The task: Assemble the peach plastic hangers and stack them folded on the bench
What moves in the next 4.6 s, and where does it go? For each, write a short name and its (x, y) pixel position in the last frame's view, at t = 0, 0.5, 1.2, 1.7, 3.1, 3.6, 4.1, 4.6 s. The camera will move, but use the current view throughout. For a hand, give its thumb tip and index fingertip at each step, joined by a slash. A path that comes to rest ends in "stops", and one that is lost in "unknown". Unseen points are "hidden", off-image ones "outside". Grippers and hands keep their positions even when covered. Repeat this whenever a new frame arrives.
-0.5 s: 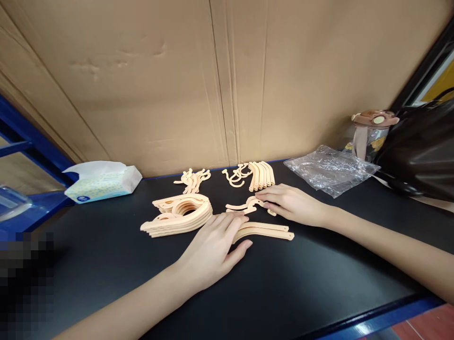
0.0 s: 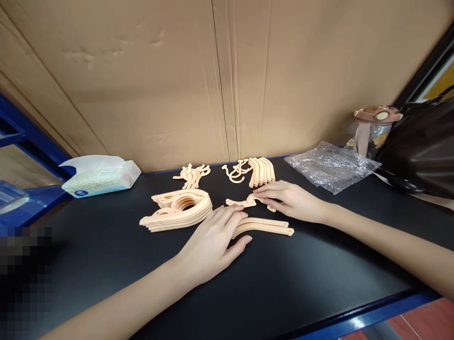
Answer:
peach plastic hanger hook: (272, 208) (272, 208) (272, 207) (270, 191) (267, 182) (261, 188) (260, 186) (263, 190)
long peach hanger arm: (262, 228) (262, 228) (262, 228) (268, 237) (225, 269) (222, 249) (214, 240) (225, 234)
left hand: (249, 238)/(250, 221) (249, 237)/(251, 223) (244, 234)/(237, 235) (247, 232)/(241, 234) (248, 233)/(254, 225) (250, 251)/(265, 238) (239, 249)/(242, 253) (244, 232)/(249, 224)
right hand: (266, 202)/(252, 199) (269, 197)/(252, 196) (271, 212)/(272, 210) (274, 197)/(270, 195) (266, 204)/(259, 205) (265, 207)/(258, 207) (260, 214)/(254, 216) (261, 213)/(256, 210)

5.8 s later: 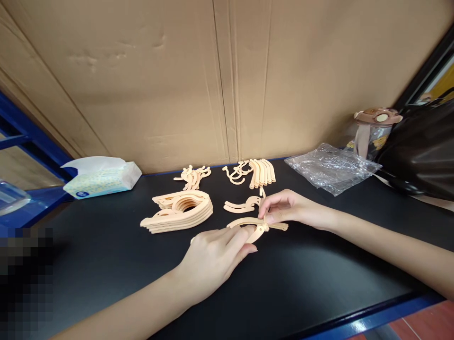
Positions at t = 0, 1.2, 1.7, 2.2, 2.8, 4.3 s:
peach plastic hanger hook: (263, 195) (264, 193) (265, 193) (266, 194) (264, 197) (239, 198)
long peach hanger arm: (231, 240) (231, 242) (231, 242) (230, 244) (229, 245) (215, 257)
long peach hanger arm: (253, 221) (253, 221) (253, 221) (253, 221) (253, 221) (262, 217)
left hand: (255, 246)/(252, 235) (253, 247)/(251, 239) (250, 242)/(246, 238) (249, 243)/(241, 243) (247, 243)/(241, 243) (242, 222)/(243, 226)
right hand: (264, 220)/(260, 222) (263, 220)/(263, 225) (262, 220)/(264, 224) (260, 224)/(265, 228) (258, 227)/(259, 231) (272, 209)/(260, 217)

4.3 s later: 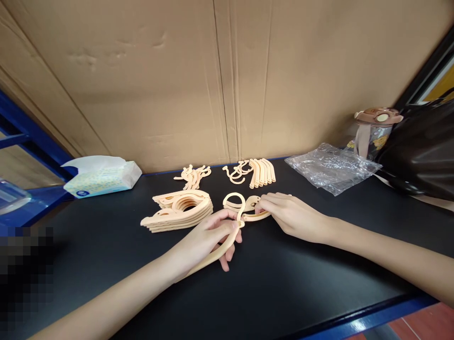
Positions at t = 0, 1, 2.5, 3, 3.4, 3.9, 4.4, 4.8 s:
peach plastic hanger hook: (239, 197) (244, 201) (242, 200) (246, 201) (248, 202) (250, 205) stops
long peach hanger arm: (215, 256) (218, 256) (218, 257) (221, 256) (222, 256) stops
long peach hanger arm: (262, 216) (258, 227) (260, 234) (263, 235) (266, 233) (267, 230) (261, 214) (251, 206)
left hand: (242, 222)/(244, 226) (246, 225)/(251, 226) (251, 230)/(248, 234) (252, 230)/(247, 235) (251, 231)/(250, 235) (252, 235)/(250, 241) stops
right hand: (272, 208)/(260, 217) (260, 230)/(252, 223) (260, 237)/(257, 233) (260, 240)/(259, 240) (262, 237)/(262, 241) (260, 237)/(265, 234) (258, 233)/(259, 224) (259, 231)/(251, 222)

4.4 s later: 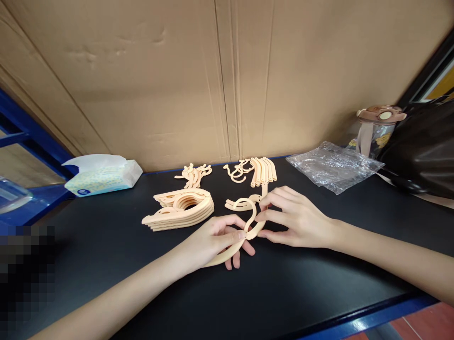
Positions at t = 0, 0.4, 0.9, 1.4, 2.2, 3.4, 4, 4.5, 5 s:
peach plastic hanger hook: (250, 204) (249, 205) (248, 216) (252, 217) (264, 222) (273, 222) (273, 222) hidden hidden
long peach hanger arm: (224, 257) (226, 257) (249, 261) (261, 257) (270, 243) (282, 241) (282, 241) (269, 244) (275, 243)
long peach hanger arm: (263, 212) (253, 205) (256, 213) (254, 209) (258, 216) (274, 214) (274, 214) (265, 218) (258, 220)
short peach hanger clip piece: (244, 208) (244, 208) (244, 208) (244, 208) (244, 208) (244, 208) (256, 202) (262, 231) (248, 237)
left hand: (252, 234)/(252, 240) (254, 233)/(253, 240) (263, 265)/(260, 260) (258, 263)/(258, 256) (252, 249)/(254, 246) (254, 251)/(255, 245) (246, 238)/(255, 226) (245, 239)/(260, 233) (253, 244)/(245, 242)
right hand: (260, 231)/(260, 223) (261, 230)/(252, 221) (260, 229)/(264, 229) (268, 221)/(259, 222) (276, 213)/(267, 217) (267, 202)/(269, 204) (281, 201)/(280, 205) (271, 242)/(279, 238) (268, 251)/(272, 243)

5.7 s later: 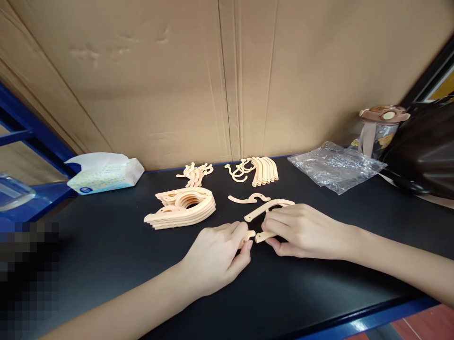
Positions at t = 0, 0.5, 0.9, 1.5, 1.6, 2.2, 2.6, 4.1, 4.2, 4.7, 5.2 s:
peach plastic hanger hook: (270, 210) (273, 199) (269, 199) (268, 203) (270, 203) (270, 198) (267, 202) (263, 204) (263, 204) (258, 208) (260, 219)
long peach hanger arm: (267, 235) (266, 230) (264, 232) (260, 238) (260, 237) (260, 239) (260, 241) (260, 244) (260, 245) (260, 247) (271, 238)
long peach hanger arm: (270, 204) (274, 191) (271, 189) (273, 193) (274, 192) (275, 187) (272, 190) (268, 195) (268, 194) (262, 200) (256, 213)
left hand: (247, 241)/(241, 252) (246, 239)/(242, 248) (251, 242)/(242, 247) (258, 244)/(244, 247) (256, 242)/(243, 247) (251, 243)/(242, 248) (247, 245)/(238, 247) (250, 252)/(239, 256) stops
right hand: (270, 233)/(276, 240) (268, 230)/(270, 235) (267, 234)/(262, 235) (264, 242)/(260, 239) (265, 241)/(260, 238) (265, 243)/(257, 237) (266, 245)/(259, 242) (264, 251)/(260, 249) (264, 250)/(261, 248) (263, 253)/(261, 250) (270, 213)/(266, 214)

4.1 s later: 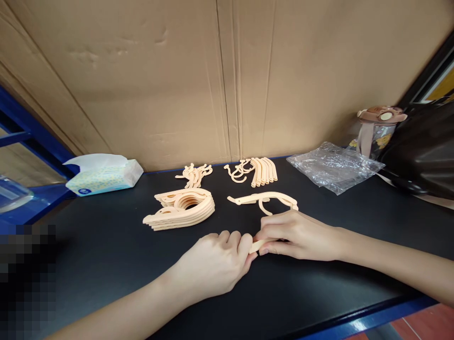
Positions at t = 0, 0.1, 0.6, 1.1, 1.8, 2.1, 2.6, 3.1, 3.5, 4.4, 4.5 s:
peach plastic hanger hook: (262, 205) (262, 205) (257, 209) (259, 220) (256, 207) (257, 198) (257, 190) (255, 194) (253, 201) (254, 218) (252, 223)
long peach hanger arm: (260, 245) (259, 245) (259, 247) (270, 239) (274, 251) (276, 247) (268, 244) (269, 246) (271, 240) (267, 242) (264, 247)
long peach hanger arm: (267, 195) (267, 194) (261, 201) (255, 213) (254, 197) (258, 189) (260, 181) (255, 183) (256, 191) (254, 210) (255, 212)
short peach hanger clip piece: hidden hidden hidden hidden (226, 237) (253, 226) (259, 233) (265, 236) (256, 230) (242, 219) (241, 219)
left hand: (249, 252)/(239, 256) (249, 252)/(239, 255) (250, 255)/(241, 259) (249, 254)/(240, 259) (245, 271)/(244, 273) (245, 262)/(259, 259) (253, 265)/(253, 264) (252, 268)/(262, 262) (245, 261)/(262, 261) (240, 239)/(245, 241) (240, 236)/(246, 236)
right hand: (263, 251)/(260, 249) (264, 250)/(260, 249) (262, 254)/(260, 251) (269, 213)/(265, 215) (264, 210)/(259, 211) (266, 202)/(262, 202) (267, 200)/(262, 200) (266, 203)/(261, 202) (265, 206)/(259, 206) (266, 225)/(264, 224) (264, 231)/(264, 227)

